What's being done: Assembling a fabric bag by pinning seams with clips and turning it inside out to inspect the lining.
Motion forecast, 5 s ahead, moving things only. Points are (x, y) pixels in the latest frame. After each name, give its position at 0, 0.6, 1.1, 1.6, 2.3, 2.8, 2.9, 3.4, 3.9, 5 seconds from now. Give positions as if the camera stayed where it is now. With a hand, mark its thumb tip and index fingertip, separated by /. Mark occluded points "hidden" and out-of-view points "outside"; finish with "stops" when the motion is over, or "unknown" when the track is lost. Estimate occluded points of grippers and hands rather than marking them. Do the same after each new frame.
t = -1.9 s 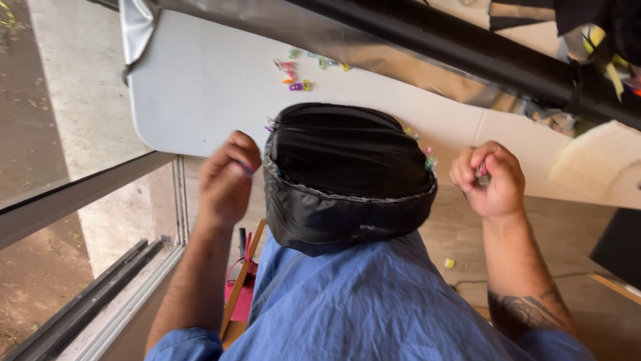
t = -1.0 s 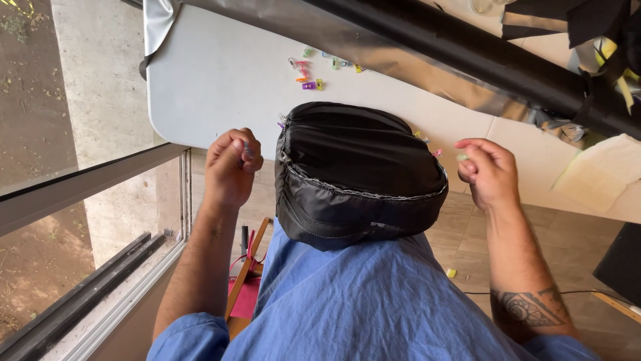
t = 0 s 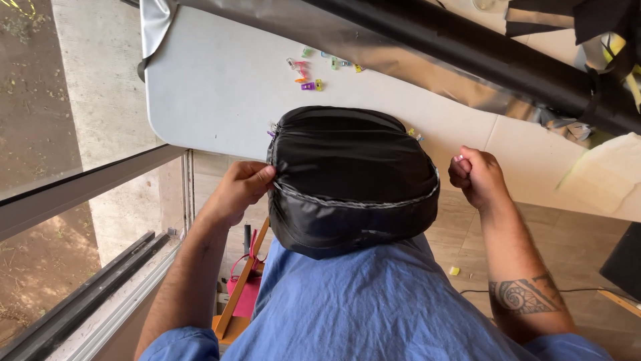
black fabric bag with lime lining: (353, 180) (351, 177) (353, 175) (354, 182) (355, 184) (352, 184) (352, 184) (352, 184) (352, 184) (357, 167)
pink sewing clip: (459, 157) hidden hidden hidden hidden hidden hidden (426, 100) (438, 105) (438, 105)
yellow sewing clip: (412, 132) (412, 132) (406, 134) (413, 132) (415, 131) (417, 131) (429, 124) (419, 81) stops
purple and clear sewing clip: (271, 131) (271, 131) (271, 131) (275, 130) (275, 124) (274, 108) (274, 105) (274, 90) stops
blue sewing clip: hidden (229, 179) hidden hidden hidden hidden hidden hidden (290, 90) (290, 90)
left hand: (275, 168)/(273, 188) (235, 167)/(245, 173) (259, 120)/(256, 155) (272, 139)/(265, 151) (277, 119)/(265, 141) (269, 113)/(266, 135) (260, 112)/(264, 132) (267, 105)/(251, 87) (291, 212)/(289, 174) (340, 177)/(335, 154)
right hand: (458, 148)/(470, 171) (424, 125)/(431, 155) (408, 132)/(416, 152) (417, 134)/(417, 147) (402, 125)/(407, 145) (419, 123)/(420, 143) (434, 114)/(428, 133) (447, 104)/(438, 99) (444, 200)/(446, 183) (407, 196)/(411, 191)

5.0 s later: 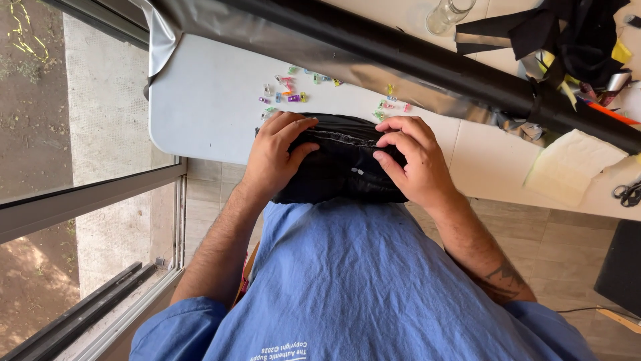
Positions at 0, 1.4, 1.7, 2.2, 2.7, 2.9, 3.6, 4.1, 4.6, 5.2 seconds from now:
black fabric bag with lime lining: (340, 160) (344, 129) (342, 129) (345, 125) (345, 122) (344, 122) (342, 115) (347, 105) (347, 116) (347, 117)
left hand: (320, 141)/(315, 120) (335, 86)/(329, 85) (331, 80)/(327, 80) (325, 82)/(324, 80) (325, 82)/(310, 78) (318, 78)/(305, 75) (318, 64)/(308, 63) (336, 53)/(329, 52) (347, 56)/(343, 60) (351, 66)/(363, 39)
right hand: (376, 149)/(380, 145) (370, 91)/(376, 91) (374, 93)/(384, 96) (372, 86)/(386, 89) (376, 81)/(385, 84) (375, 81)/(385, 85) (383, 70)/(389, 73) (382, 48)/(390, 51) (389, 64)/(399, 72) (389, 66)/(400, 75)

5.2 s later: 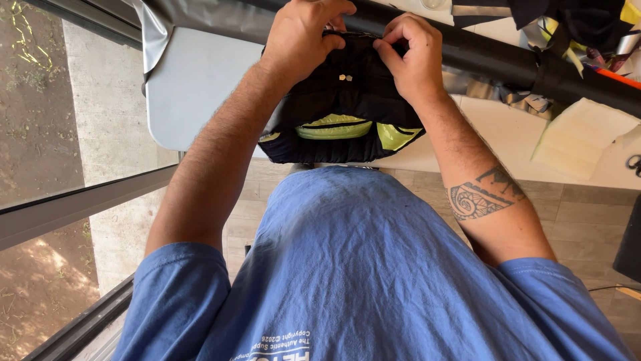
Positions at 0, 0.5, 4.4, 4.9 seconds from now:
left hand: (339, 43)/(349, 13) (339, 50)/(338, 33) unknown

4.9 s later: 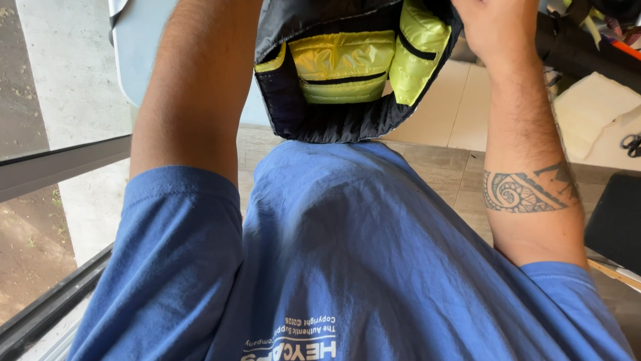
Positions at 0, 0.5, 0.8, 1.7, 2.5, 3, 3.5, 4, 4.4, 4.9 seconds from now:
black fabric bag with lime lining: hidden hidden (361, 87) (341, 70) (333, 39) (333, 59) (336, 86) (340, 98) stops
yellow-green sewing clip: hidden hidden hidden outside hidden hidden hidden hidden hidden (397, 207)

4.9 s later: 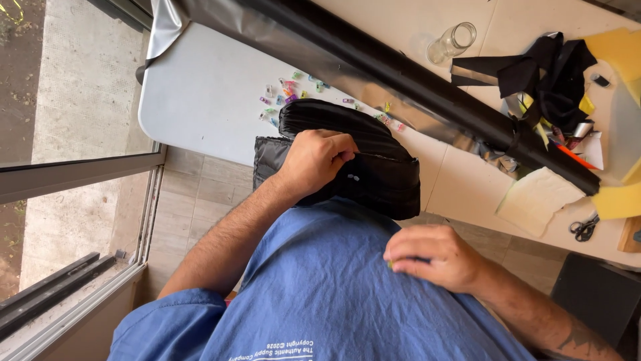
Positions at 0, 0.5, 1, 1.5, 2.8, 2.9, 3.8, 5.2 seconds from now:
black fabric bag with lime lining: (343, 162) (345, 160) (345, 160) (348, 163) (342, 147) (343, 148) (352, 157) (373, 171)
yellow-green sewing clip: (390, 264) (381, 203) (374, 154) (367, 156) hidden hidden hidden hidden
left hand: (347, 154)/(344, 159) (349, 156)/(346, 162) (355, 157)/(352, 163) (351, 155)/(345, 162) (361, 169)/(345, 160) (357, 173)/(346, 162) (357, 155)/(354, 154) (356, 161)/(359, 154)
right hand: (389, 265)/(382, 262) (389, 275)/(384, 273) (376, 156)/(386, 150) (405, 146)/(404, 139) (374, 165)/(378, 167) (376, 166)/(381, 169) (380, 158)/(387, 167) (395, 165)/(397, 164)

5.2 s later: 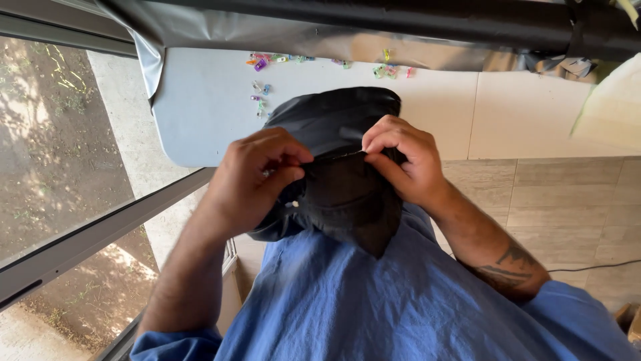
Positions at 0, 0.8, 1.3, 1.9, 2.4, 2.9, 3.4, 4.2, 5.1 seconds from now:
black fabric bag with lime lining: (333, 168) (322, 147) (322, 147) (327, 141) (341, 134) (327, 139) (314, 150) (304, 162) (292, 154)
pink sewing clip: (411, 72) (411, 72) (411, 72) (411, 72) (410, 72) (389, 72) (350, 134) (373, 122) (374, 130)
left hand: (307, 165)/(308, 157) (318, 127)/(320, 118) (317, 137)/(318, 121) (327, 133)/(321, 129) (332, 139)/(328, 141) (340, 141)/(334, 141) (353, 146)/(340, 141) (283, 149)/(270, 145) (261, 145)/(261, 149)
right hand: (359, 152)/(364, 149) (340, 133)/(354, 127) (346, 135)/(357, 132) (356, 139)/(367, 134) (411, 79)/(417, 70) (391, 71)/(389, 68) (351, 138)/(351, 128) (365, 116)/(364, 116) (362, 75)/(365, 70)

